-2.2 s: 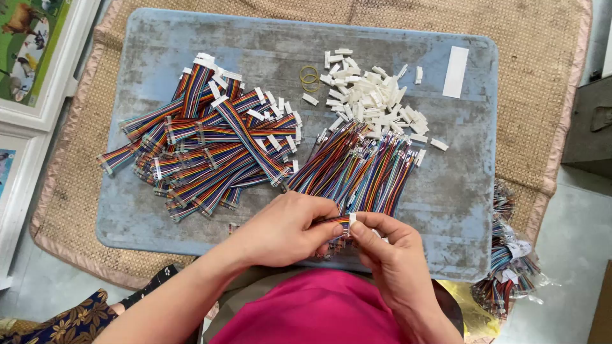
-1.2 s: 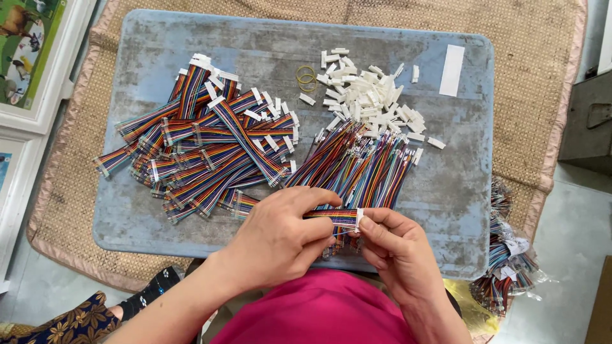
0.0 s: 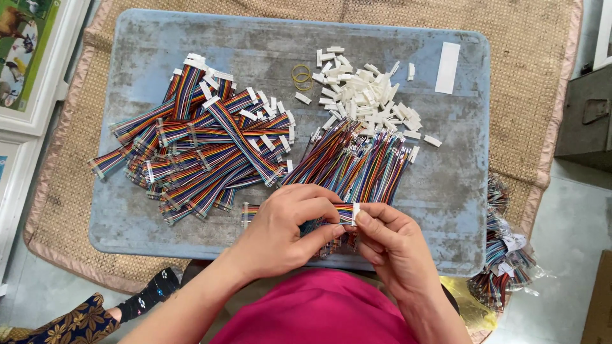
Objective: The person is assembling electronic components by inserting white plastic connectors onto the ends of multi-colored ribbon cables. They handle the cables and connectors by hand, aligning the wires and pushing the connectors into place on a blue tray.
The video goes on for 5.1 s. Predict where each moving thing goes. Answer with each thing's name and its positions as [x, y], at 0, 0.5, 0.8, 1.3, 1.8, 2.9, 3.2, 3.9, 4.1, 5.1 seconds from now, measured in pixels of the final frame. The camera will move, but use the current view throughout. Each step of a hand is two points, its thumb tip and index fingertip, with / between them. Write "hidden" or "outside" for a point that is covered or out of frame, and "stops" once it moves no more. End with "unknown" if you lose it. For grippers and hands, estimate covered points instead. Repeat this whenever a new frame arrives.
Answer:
rainbow ribbon cable with white connector: [306, 214] [250, 176] [254, 160] stops
rainbow ribbon cable: hidden hidden [368, 184] [383, 184] [369, 178] [334, 235] [330, 245] [328, 240] stops
left hand: [343, 229]/[335, 227] [263, 136]/[254, 133] [352, 205]/[347, 208] [391, 207]/[363, 210] [375, 185]/[393, 173] [379, 213]/[373, 227] [376, 225]/[370, 239] [370, 220]/[372, 231] [368, 216]/[369, 225] [365, 214]/[365, 226]
right hand: [361, 218]/[356, 212] [340, 226]/[370, 216] [376, 212]/[378, 226] [385, 245]/[357, 246] [362, 245]/[343, 249] [408, 198]/[378, 217] [378, 206]/[363, 202] [383, 202]/[372, 207] [387, 199]/[366, 205] [387, 205]/[370, 205]

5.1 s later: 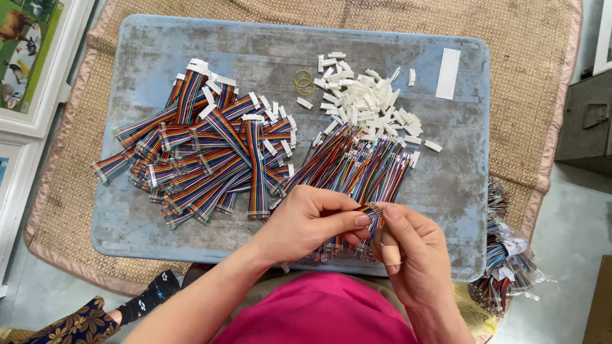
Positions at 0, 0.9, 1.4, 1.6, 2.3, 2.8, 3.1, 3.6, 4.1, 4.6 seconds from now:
rainbow ribbon cable: [330, 243] [328, 245] [325, 245] [326, 244] [328, 249] [341, 227] [341, 238] [340, 245] [341, 254] [338, 248]
white plastic connector: hidden hidden hidden hidden hidden [373, 217] [360, 227] [354, 227] [355, 236] [363, 237]
white plastic connector: hidden hidden hidden hidden hidden [391, 218] [387, 229] [384, 232] [382, 234] [380, 237]
left hand: [367, 220]/[367, 232] [365, 228]/[371, 229] [363, 227]/[368, 234] [365, 228]/[370, 230] [367, 232]/[369, 245] [356, 227]/[361, 232] [354, 242]/[359, 247] [351, 248]/[356, 254] [353, 260]/[361, 260] [345, 253]/[343, 262]
right hand: [389, 210]/[372, 211] [386, 210]/[390, 260] [380, 207]/[357, 211] [381, 208]/[363, 226] [379, 214]/[359, 214] [376, 225]/[371, 193] [367, 233]/[357, 213] [365, 235]/[351, 218] [364, 245]/[352, 240] [367, 246]/[359, 236]

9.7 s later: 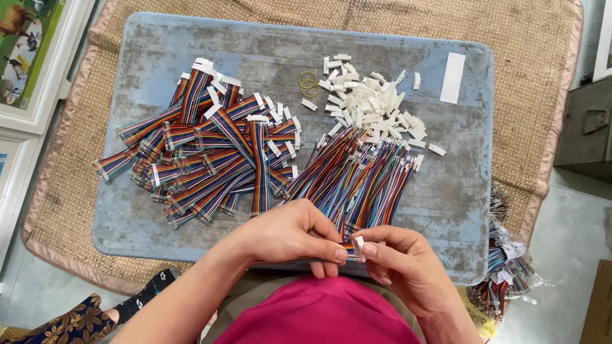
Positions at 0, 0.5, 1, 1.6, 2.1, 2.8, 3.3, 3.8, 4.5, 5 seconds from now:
rainbow ribbon cable: [339, 250] [338, 246] [339, 236] [338, 215] [312, 214] [245, 167] [255, 161] stops
white plastic connector: [360, 244] [359, 238] [360, 231] [364, 211] [368, 207] [304, 150] stops
rainbow ribbon cable: hidden hidden hidden hidden hidden hidden [369, 202] [380, 185] [361, 191] [352, 249]
white plastic connector: hidden [388, 246] [390, 241] [393, 224] [393, 218] hidden hidden [401, 270] hidden hidden
left hand: [345, 258]/[340, 269] [348, 251]/[341, 262] [353, 243]/[345, 257] [357, 221]/[342, 240] [359, 222]/[352, 222] [306, 195]/[307, 171] [369, 260]/[371, 246] [390, 222]/[361, 230] [378, 191]/[385, 198] [393, 229]/[389, 243]
right hand: [366, 249]/[355, 239] [361, 246]/[358, 236] [361, 239]/[361, 233] [365, 216]/[362, 215] [371, 212]/[365, 206] [394, 195]/[384, 198] [374, 239]/[370, 259] [402, 244]/[373, 242] [359, 255]/[362, 273] [392, 205]/[370, 203]

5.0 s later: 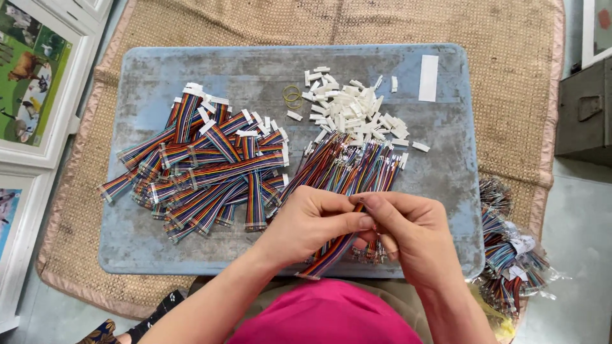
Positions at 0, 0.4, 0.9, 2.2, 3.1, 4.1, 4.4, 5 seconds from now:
rainbow ribbon cable: [335, 244] [331, 242] [327, 246] [330, 229] [315, 244] [302, 252] [302, 247] [324, 232]
white plastic connector: hidden hidden hidden hidden [358, 217] [356, 238] [356, 236] [355, 227]
left hand: [369, 220]/[368, 234] [364, 218]/[365, 232] [356, 224]/[362, 234] [346, 219]/[352, 231] [341, 236]/[342, 248] [340, 247]/[336, 257] [340, 245]/[335, 255] [340, 236]/[332, 246]
right hand: [369, 198]/[351, 199] [374, 201]/[353, 203] [370, 200]/[348, 206] [366, 207]/[346, 217] [359, 229]/[352, 207] [361, 243]/[353, 233] [361, 241]/[352, 231] [358, 235]/[353, 226]

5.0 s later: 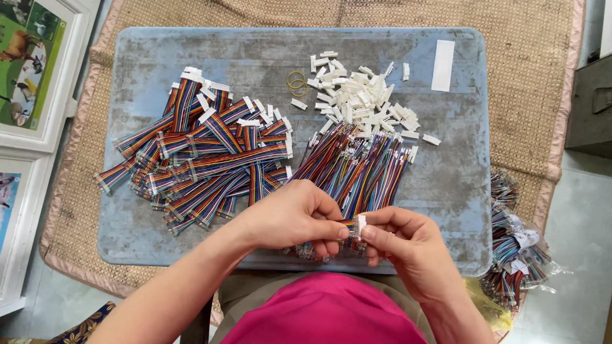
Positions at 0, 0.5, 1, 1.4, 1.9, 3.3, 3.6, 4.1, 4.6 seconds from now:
rainbow ribbon cable: [330, 230] [334, 228] [330, 231] [320, 220] [311, 215] [292, 213] [254, 176] stops
white plastic connector: [361, 225] [356, 225] [347, 230] [353, 215] [359, 209] [355, 208] [297, 156] stops
rainbow ribbon cable: hidden hidden hidden hidden hidden hidden hidden [376, 198] [399, 217]
left hand: [347, 235]/[338, 245] [347, 235]/[341, 245] [339, 236]/[327, 251] [338, 224]/[323, 238] [338, 228]/[343, 192] [338, 213]/[341, 213] [281, 164]/[278, 164] [354, 215]/[351, 205] [344, 181]/[356, 172]
right hand: [364, 233]/[360, 223] [355, 233]/[354, 227] [344, 235]/[346, 233] [352, 223]/[353, 217] [362, 214]/[357, 207] [356, 212]/[354, 206] [379, 199]/[371, 194] [371, 216]/[373, 245] [426, 277]/[395, 275]

